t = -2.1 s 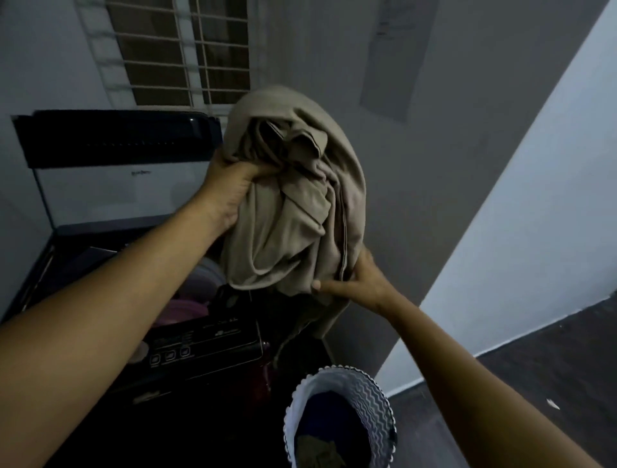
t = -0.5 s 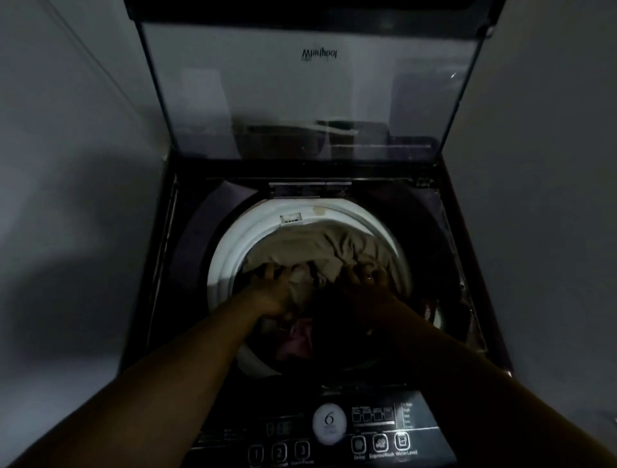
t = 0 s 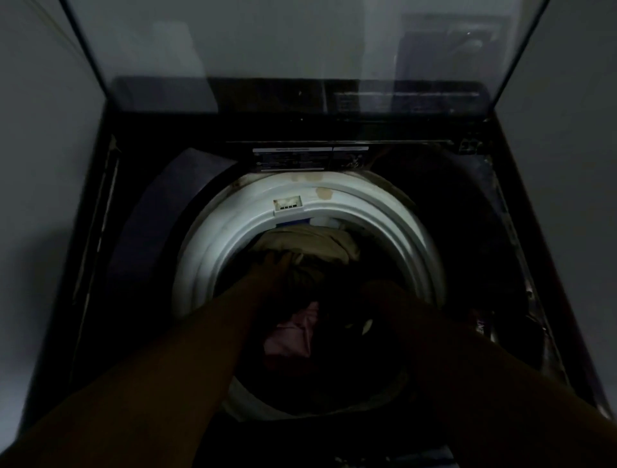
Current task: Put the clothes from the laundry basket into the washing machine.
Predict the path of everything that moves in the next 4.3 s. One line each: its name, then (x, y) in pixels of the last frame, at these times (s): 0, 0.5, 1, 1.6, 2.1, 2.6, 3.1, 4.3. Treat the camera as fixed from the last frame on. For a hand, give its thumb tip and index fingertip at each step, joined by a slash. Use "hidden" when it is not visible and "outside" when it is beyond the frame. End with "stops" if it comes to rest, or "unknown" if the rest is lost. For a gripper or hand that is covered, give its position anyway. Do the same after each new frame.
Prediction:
beige garment: (315, 250) (309, 252) (271, 257) stops
khaki brown garment: (452, 442) (452, 442) (452, 442) (452, 442) (452, 442) (437, 434) (485, 437) hidden

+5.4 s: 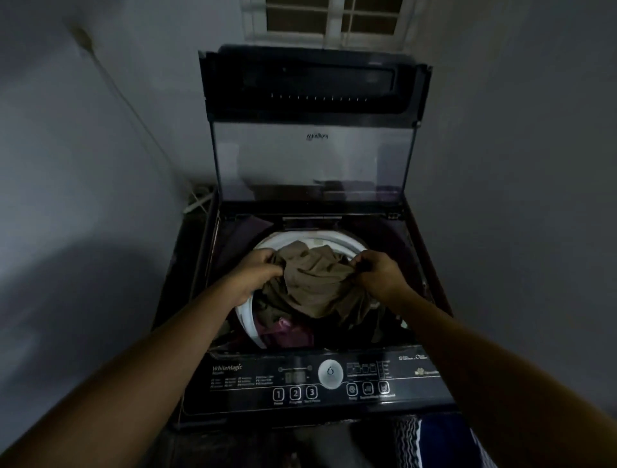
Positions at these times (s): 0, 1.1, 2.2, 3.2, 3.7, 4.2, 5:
khaki brown garment: (316, 280) (338, 314) stops
blue garment: (445, 444) (445, 444) (445, 444) (454, 436) (505, 455) outside outside
left hand: (286, 275)/(288, 268) (480, 270)/(490, 265) (465, 434)/(465, 431) (439, 441)/(426, 410) (458, 438)/(450, 422) outside/(555, 415) outside
right hand: (358, 282)/(354, 272) (536, 292)/(536, 291) (483, 447)/(485, 448) (469, 437)/(466, 437) (559, 442)/(535, 429) outside outside

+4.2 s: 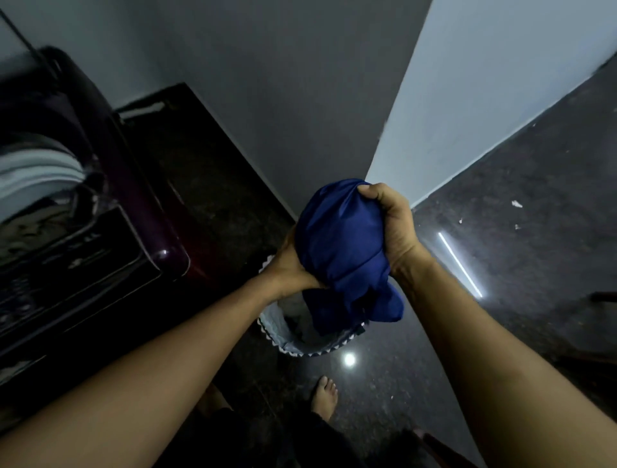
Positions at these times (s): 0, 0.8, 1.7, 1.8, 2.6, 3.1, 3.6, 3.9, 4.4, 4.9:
blue garment: (345, 249) (362, 86) outside outside outside outside (2, 231) (54, 242) (30, 238) (7, 237)
left hand: (328, 284)/(303, 224) (335, 14)/outside (237, 38)/(272, 60) (195, 3)/(239, 27) outside outside (6, 269)/outside (35, 286)/(23, 266) outside/(3, 256) outside
right hand: (355, 186)/(345, 194) (361, 116)/(378, 82) outside outside outside outside (33, 265)/(24, 227) (92, 259)/(98, 233) (66, 256)/(86, 242) outside/(43, 130)

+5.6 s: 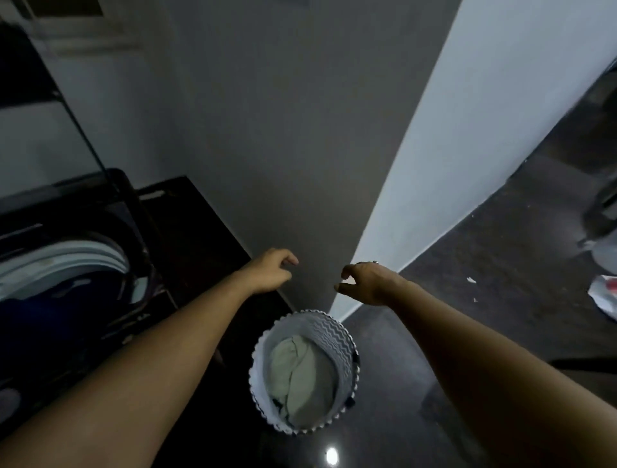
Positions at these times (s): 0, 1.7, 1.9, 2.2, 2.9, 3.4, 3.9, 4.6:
off-white towel: (302, 380) hidden (297, 368) (295, 360) (324, 341) (323, 308) (350, 284) (364, 119)

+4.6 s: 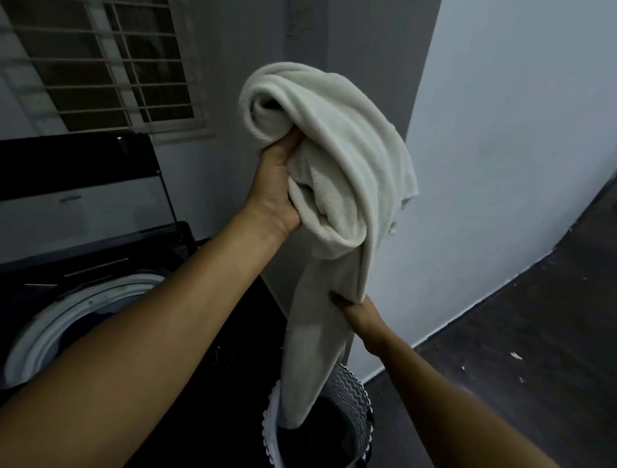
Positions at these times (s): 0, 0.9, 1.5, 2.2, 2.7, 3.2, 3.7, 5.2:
off-white towel: (333, 193) (234, 190) (89, 228) (117, 335) (129, 351) (145, 359) (141, 362) (104, 337)
left hand: (310, 126)/(334, 129) (153, 186)/(182, 194) outside/(18, 234) (52, 308)/(46, 299) (98, 347)/(86, 321) (122, 361)/(105, 332) (116, 367)/(105, 327) (320, 353)/(315, 342)
right hand: (328, 293)/(339, 286) (281, 126)/(254, 133) (88, 167)/(62, 177) (135, 303)/(141, 281) (115, 353)/(121, 326) (153, 354)/(170, 334) (155, 343)/(164, 336) (342, 357)/(348, 350)

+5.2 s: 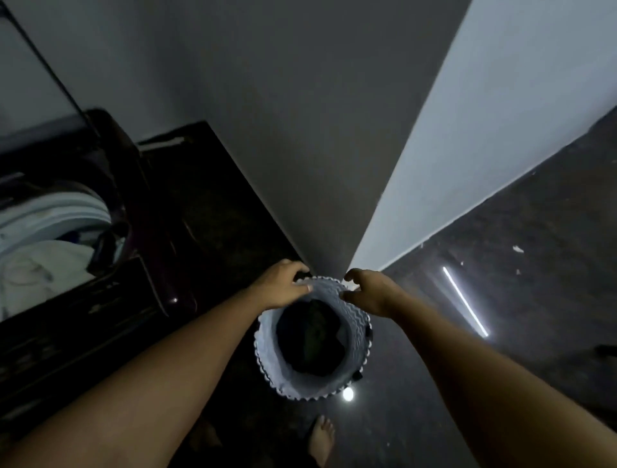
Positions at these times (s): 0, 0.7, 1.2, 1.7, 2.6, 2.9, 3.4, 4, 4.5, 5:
dark olive green garment: (316, 333) (316, 333) (313, 323) (314, 329) (317, 295) (310, 263) (74, 94) outside outside outside
left hand: (312, 289)/(306, 272) (303, 327)/(295, 319) (301, 321)/(294, 313) (301, 326)/(291, 314) (313, 318)/(311, 303) (296, 286)/(299, 260) (77, 93)/(106, 81) outside outside outside
right hand: (341, 293)/(349, 279) (316, 328)/(324, 322) (315, 327)/(331, 321) (322, 324)/(321, 329) (323, 266)/(325, 273) (320, 247)/(319, 253) (138, 208)/(171, 147) outside outside (9, 196)/(9, 202)

